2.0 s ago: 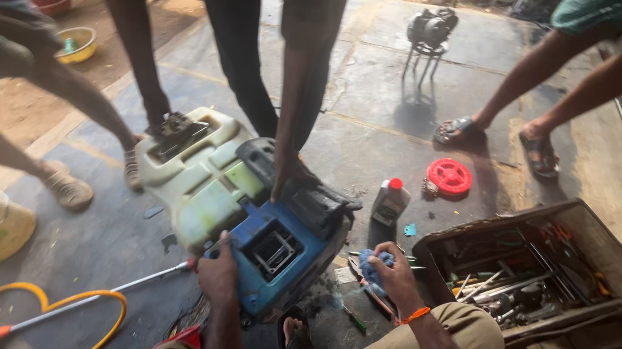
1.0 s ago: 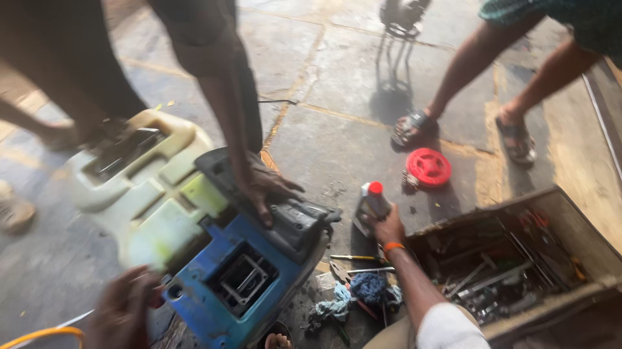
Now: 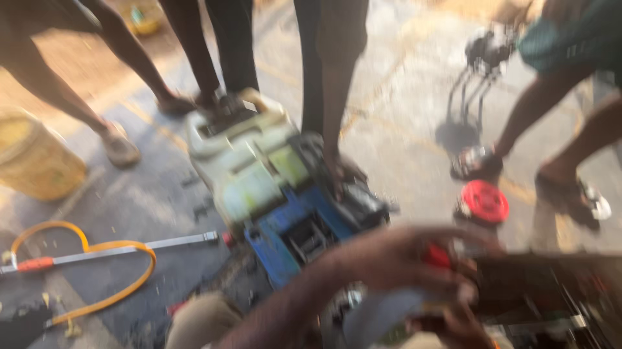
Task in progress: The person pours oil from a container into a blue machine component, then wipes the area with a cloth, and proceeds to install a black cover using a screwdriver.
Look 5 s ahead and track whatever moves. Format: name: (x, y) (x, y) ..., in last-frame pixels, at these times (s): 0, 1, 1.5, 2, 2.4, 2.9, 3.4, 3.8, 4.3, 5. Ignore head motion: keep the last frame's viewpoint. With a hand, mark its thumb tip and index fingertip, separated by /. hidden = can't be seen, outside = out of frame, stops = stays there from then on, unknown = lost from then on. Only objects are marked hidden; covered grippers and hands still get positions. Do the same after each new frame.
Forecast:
grey oil bottle: (394, 305) (416, 288) (408, 286) (404, 291) (398, 290) (393, 282) (372, 274) (358, 271) (348, 260) (357, 257)
red bottle cap: (437, 257) (424, 264) (415, 266) (393, 257) (387, 236) (265, 169) (241, 174) (238, 170) (242, 171) (246, 174)
left hand: (484, 301)/(503, 252) (438, 284)/(420, 251) (429, 280)/(412, 248) (390, 279)/(356, 265) (395, 250)/(373, 239) (261, 156)/(274, 163) (238, 161)/(254, 168) (234, 156)/(250, 165) (237, 158)/(251, 166) (239, 161)/(253, 171)
right hand: (436, 298)/(432, 274) (386, 296)/(408, 270) (380, 300)/(402, 273) (379, 303)/(402, 274) (376, 301)/(398, 275) (391, 289)/(417, 260) (382, 280)/(405, 252) (369, 276)/(390, 246) (353, 278)/(378, 250) (360, 277)/(382, 247)

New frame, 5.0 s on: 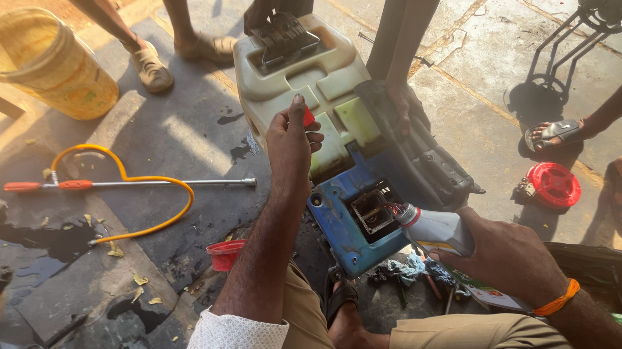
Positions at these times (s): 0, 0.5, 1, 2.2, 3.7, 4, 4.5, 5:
grey oil bottle: (447, 242) (442, 238) (443, 240) (443, 238) (448, 241) (460, 238) (484, 272) (457, 286)
red bottle cap: (308, 117) (306, 121) (298, 145) (300, 140) (306, 137) (310, 139) (392, 177) (475, 277)
left hand: (296, 98)/(308, 113) (300, 101)/(307, 114) (296, 128)/(298, 142) (303, 128)/(297, 139) (309, 127)/(303, 137) (314, 130)/(309, 142) (406, 191)/(387, 163) (487, 298)/(462, 269)
right hand: (428, 257)/(457, 225) (435, 258)/(457, 225) (436, 259)/(458, 227) (435, 257)/(459, 229) (436, 240)/(465, 206) (457, 244)/(483, 213) (481, 276)/(511, 265) (432, 281)/(461, 267)

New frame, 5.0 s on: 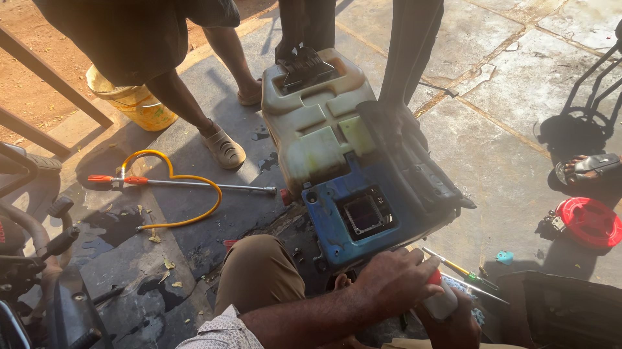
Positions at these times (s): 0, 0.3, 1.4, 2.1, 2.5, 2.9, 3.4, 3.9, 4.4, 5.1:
left hand: (441, 298)/(426, 272) (439, 295)/(408, 274) (441, 288)/(413, 277) (427, 295)/(450, 280) (444, 289)/(415, 273) (446, 283)/(411, 267) (431, 291)/(416, 270) (437, 303)/(436, 266) (430, 296)/(425, 272) (436, 305)/(444, 288)
right hand: (415, 293)/(447, 283) (411, 302)/(443, 286) (416, 304)/(448, 286) (421, 306)/(454, 290) (419, 305)/(451, 289) stops

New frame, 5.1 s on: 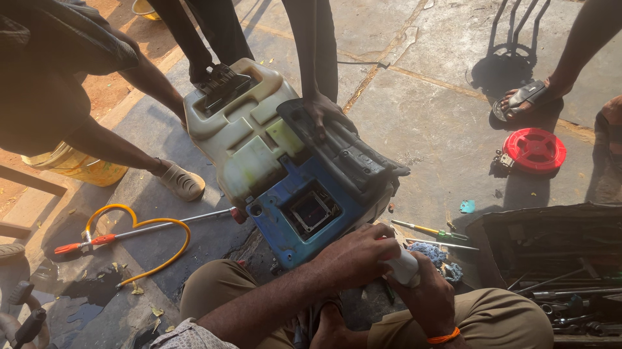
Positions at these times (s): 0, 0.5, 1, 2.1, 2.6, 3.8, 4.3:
red bottle cap: (385, 251) (385, 252) (387, 261) (386, 261) hidden (413, 280) (403, 241)
left hand: (393, 273)/(398, 253) (380, 260)/(390, 242) (398, 275)/(370, 262) (383, 271)/(398, 261) (408, 274)/(415, 243) (408, 286)/(408, 276) (375, 266)/(381, 227)
right hand: (386, 276)/(410, 252) (387, 279)/(413, 252) (376, 263)/(398, 239) (380, 272)/(403, 247) (343, 247)/(361, 221) (349, 252)/(367, 227) (400, 273)/(416, 250)

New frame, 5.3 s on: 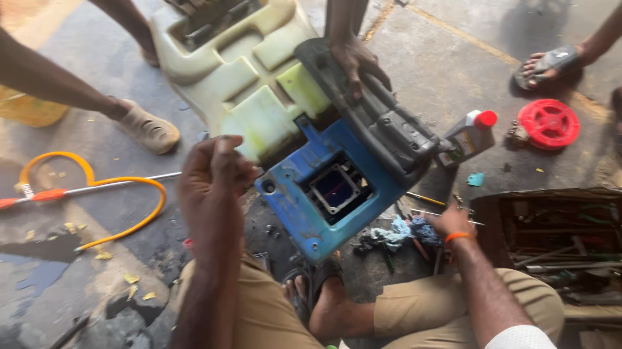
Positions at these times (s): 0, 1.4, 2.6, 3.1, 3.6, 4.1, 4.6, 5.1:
blue cloth rag: (424, 230) (478, 258) (472, 258) (519, 266) (476, 282) (428, 245) (428, 242) (427, 240)
square metal cover with yellow plug: hidden hidden hidden hidden (252, 295) (252, 295) (209, 264) (144, 216)
left hand: (226, 146)/(237, 144) (484, 281)/(480, 273) (477, 239)/(473, 245) (504, 291)/(469, 240) outside/(498, 287) (217, 262)/(215, 267) (286, 260)/(274, 253) (195, 232)/(154, 187)
right hand: (426, 217)/(457, 199) (480, 274)/(481, 260) (501, 253)/(457, 240) (546, 250)/(517, 250) (466, 262)/(453, 259) (412, 233)/(440, 213) (419, 248)/(444, 219) (435, 228)/(395, 221)

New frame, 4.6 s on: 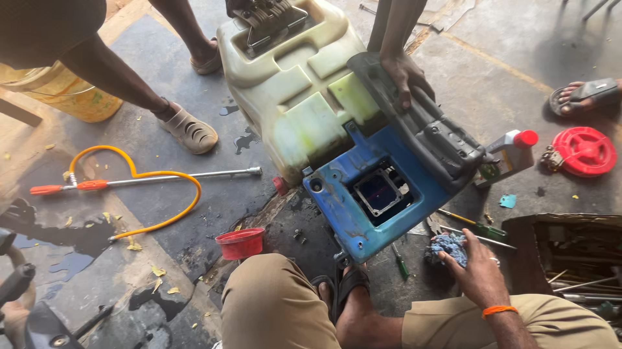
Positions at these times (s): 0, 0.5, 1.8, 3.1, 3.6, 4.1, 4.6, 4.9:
square metal cover with yellow plug: (251, 248) (204, 189) (371, 190) (382, 188) (382, 188) (382, 188) (382, 188) hidden
small screws: (298, 236) (298, 236) hidden hidden hidden hidden (297, 198) (419, 185)
left hand: (304, 258)/(291, 250) (241, 212)/(206, 165) (304, 74)/(262, 64) (308, 251)/(310, 229) (306, 241)/(310, 226) (306, 230)/(307, 225) (302, 173)/(313, 174) (422, 162)/(430, 165)
right hand: (442, 256)/(468, 229) (484, 227)/(438, 220) (355, 213)/(379, 180) (470, 246)/(461, 248) (479, 258)/(468, 258) (500, 257)/(485, 257) (470, 211)/(468, 189) (432, 191)/(429, 162)

